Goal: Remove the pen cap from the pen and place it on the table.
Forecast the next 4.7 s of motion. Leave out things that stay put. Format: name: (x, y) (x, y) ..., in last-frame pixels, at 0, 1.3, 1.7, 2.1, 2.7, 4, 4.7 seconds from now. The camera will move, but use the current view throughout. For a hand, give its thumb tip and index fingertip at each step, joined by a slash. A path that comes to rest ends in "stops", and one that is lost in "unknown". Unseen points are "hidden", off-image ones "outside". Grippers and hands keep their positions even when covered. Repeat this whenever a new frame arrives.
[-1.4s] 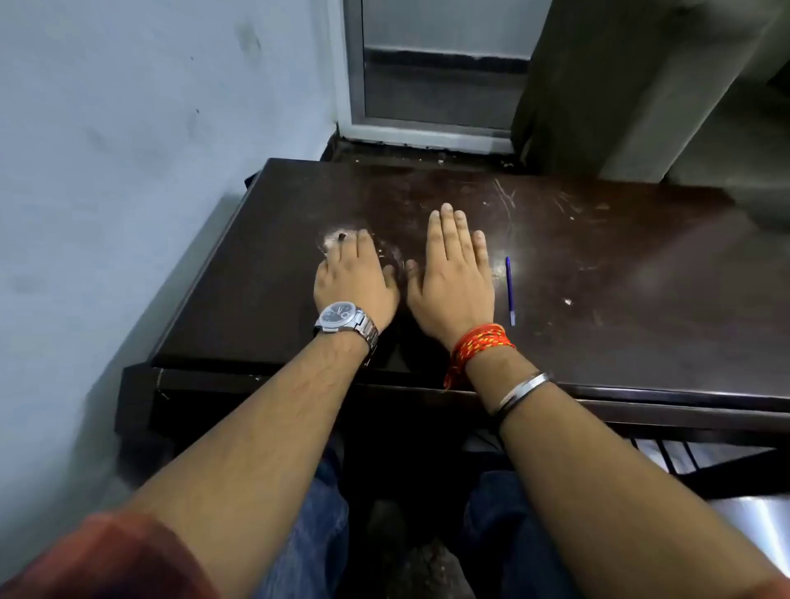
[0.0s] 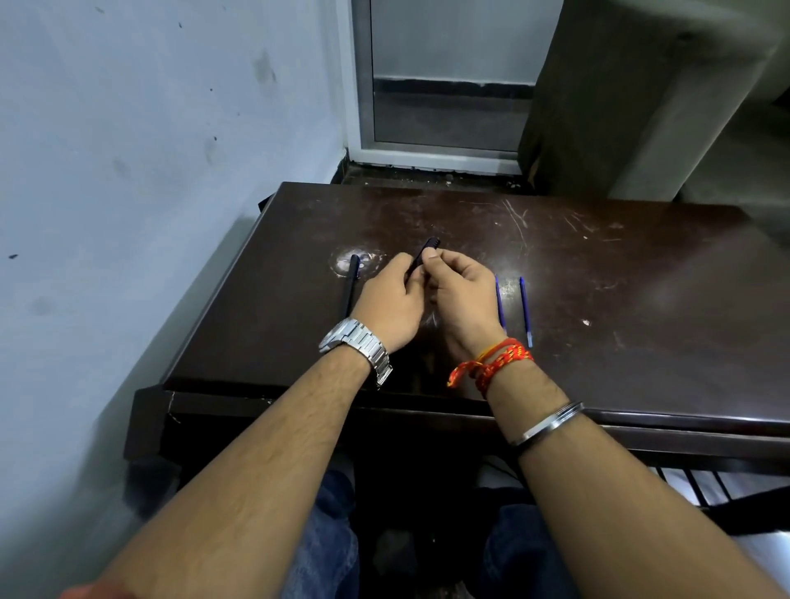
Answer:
black pen barrel: (413, 267) (405, 295) (415, 291) (419, 287) (417, 285) (412, 290) (409, 306)
black pen cap with blue clip: (428, 248) hidden hidden hidden (411, 321) stops
black pen grip with blue tip: hidden (414, 262) (426, 256) (425, 255) (423, 254) (422, 256) (497, 230)
left hand: (421, 265)/(418, 284) (413, 299)/(404, 289) (410, 298)/(412, 299) (420, 291)/(422, 285) (422, 289)/(420, 283) (416, 292)/(417, 296) (416, 306)/(414, 309)
right hand: (425, 254)/(416, 264) (405, 260)/(406, 272) (417, 254)/(409, 275) (416, 245)/(410, 262) (422, 259)/(435, 238) (406, 265)/(439, 253) (490, 235)/(515, 233)

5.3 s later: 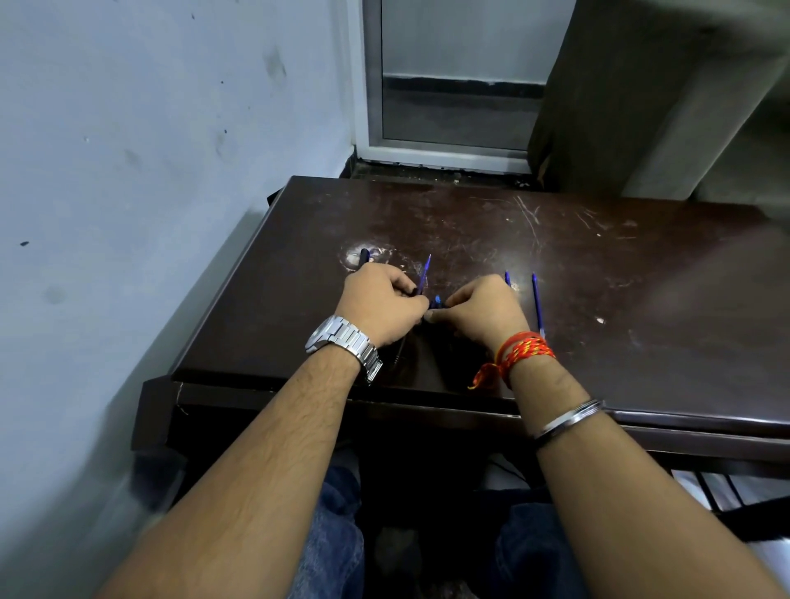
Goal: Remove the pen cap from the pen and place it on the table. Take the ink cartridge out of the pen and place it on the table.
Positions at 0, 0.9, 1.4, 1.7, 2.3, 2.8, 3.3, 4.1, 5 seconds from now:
black pen barrel: (417, 294) hidden hidden hidden hidden hidden (421, 282) (434, 284) (424, 276)
black pen grip with blue tip: (437, 305) (448, 314) (446, 309) (445, 306) (445, 311) (446, 315) (446, 315) (446, 315) (459, 274)
blue ink cartridge: (423, 278) (473, 262) (394, 285) (394, 285) (394, 285) (394, 285) hidden hidden hidden
blue ink cartridge: (507, 279) (507, 279) (507, 279) (507, 279) (507, 279) (507, 279) (507, 228) (441, 226) (420, 252)
left hand: (419, 303)/(420, 301) (409, 274)/(406, 291) (391, 308)/(380, 312) (398, 316)/(369, 304) (391, 312)/(374, 306) (395, 290)/(379, 305) (438, 284)/(433, 267) (447, 288)/(442, 269) (439, 280)/(429, 267)
right hand: (425, 313)/(442, 315) (490, 235)/(481, 248) (451, 299)/(461, 313) (440, 314)/(452, 311) (434, 299)/(448, 306) (501, 306)/(520, 305) (504, 251)/(492, 263) (438, 254)/(439, 251) (455, 280)/(452, 287)

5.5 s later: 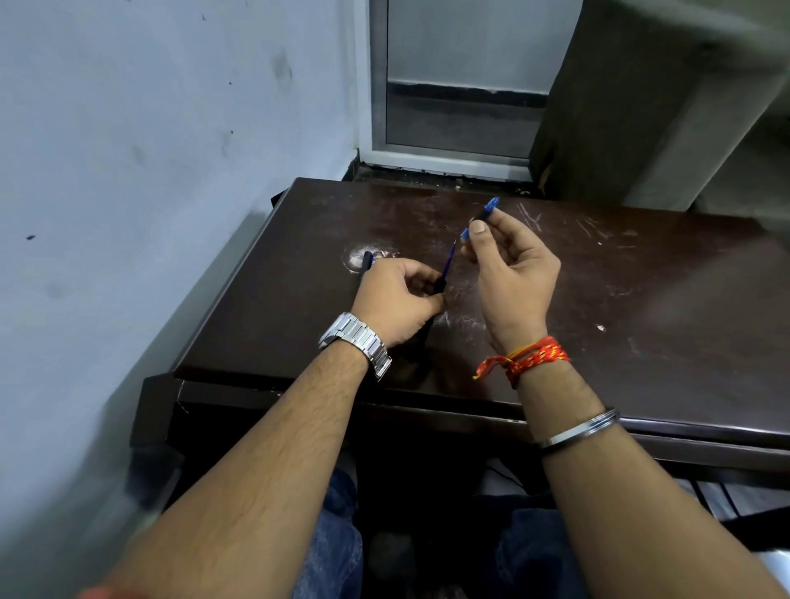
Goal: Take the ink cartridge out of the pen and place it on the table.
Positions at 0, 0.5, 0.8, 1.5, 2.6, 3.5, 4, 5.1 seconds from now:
black pen barrel: (437, 289) (438, 290) (437, 288) (433, 283) (437, 288) (442, 287) (444, 286) (406, 274)
black pen grip with blue tip: (480, 219) (475, 219) (470, 222) (444, 246) (451, 248) (456, 245) (457, 244) (408, 229)
left hand: (450, 300)/(447, 285) (449, 303)/(449, 286) (449, 297)/(446, 282) (446, 286)/(443, 270) (451, 293)/(445, 278) (452, 293)/(449, 276) (464, 291)/(441, 277) (419, 266)/(415, 268)
right hand: (479, 229)/(486, 213) (468, 230)/(476, 212) (468, 232)/(472, 216) (438, 257)/(446, 248) (435, 250)/(449, 251) (442, 247)/(443, 244) (447, 246)/(448, 244) (429, 303)/(430, 280)

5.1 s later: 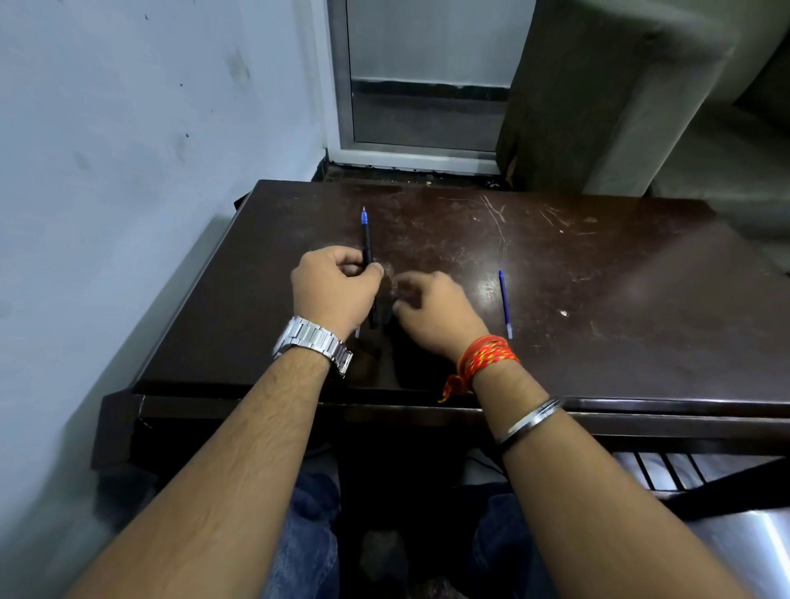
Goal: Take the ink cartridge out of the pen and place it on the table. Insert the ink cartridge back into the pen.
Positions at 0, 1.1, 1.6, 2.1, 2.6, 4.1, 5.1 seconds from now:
black pen barrel: (368, 272) (392, 296) (406, 303) (410, 304) (401, 295) (397, 287) (473, 314)
black pen cap with blue clip: hidden hidden (441, 243) (435, 245) (416, 248) (398, 235) (473, 278)
black pen grip with blue tip: (365, 226) (396, 252) (416, 269) (423, 271) hidden hidden hidden
left hand: (381, 262)/(376, 265) (404, 292)/(394, 289) (419, 313)/(412, 305) (425, 316)/(419, 306) (419, 295)/(410, 292) (405, 280)/(373, 239) (400, 303)/(378, 269)
right hand: (395, 299)/(395, 276) (417, 318)/(420, 313) (447, 231)/(452, 213) (442, 231)/(446, 217) (396, 270)/(416, 228) (419, 271)/(405, 261) (468, 289)/(480, 292)

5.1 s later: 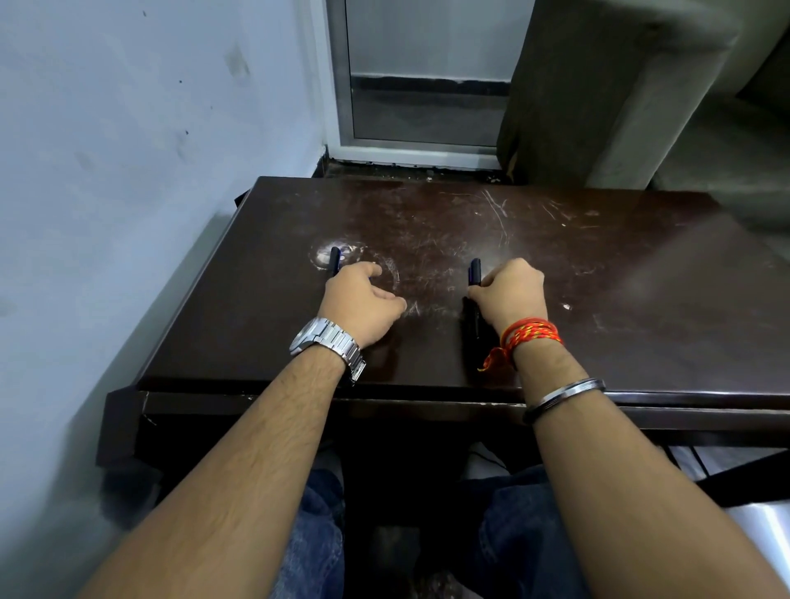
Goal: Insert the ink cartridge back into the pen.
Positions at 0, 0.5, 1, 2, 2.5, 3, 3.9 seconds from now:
black capped pen with blue clip: (333, 263) (333, 263) (333, 263) (333, 263) (332, 277) (423, 257) (420, 303)
left hand: (402, 298)/(380, 265) (391, 300)/(381, 267) (391, 295)/(380, 269) (338, 291)/(332, 280) (345, 294)/(328, 299) (419, 294)/(414, 291) (410, 312)/(407, 308)
right hand: (471, 284)/(483, 286) (477, 292)/(498, 287) (476, 287)/(505, 288) (504, 283)/(509, 282) (490, 283)/(500, 282) (428, 234)/(410, 248) (418, 275)/(406, 283)

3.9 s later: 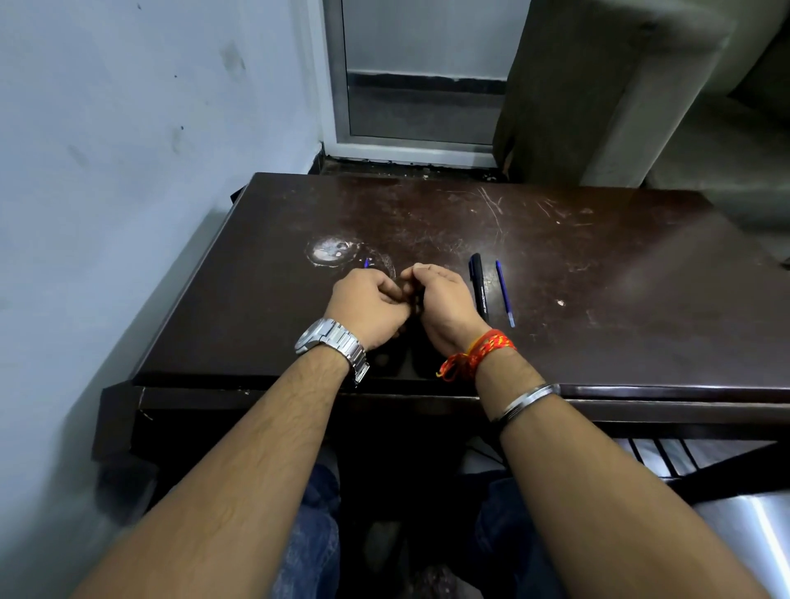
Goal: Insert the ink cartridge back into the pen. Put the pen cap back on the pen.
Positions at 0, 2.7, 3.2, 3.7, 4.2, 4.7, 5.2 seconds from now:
black capped pen with blue clip: (416, 296) hidden hidden hidden (428, 460) (413, 320) (419, 276)
right hand: (414, 272)/(402, 279) (382, 383)/(377, 381) unknown

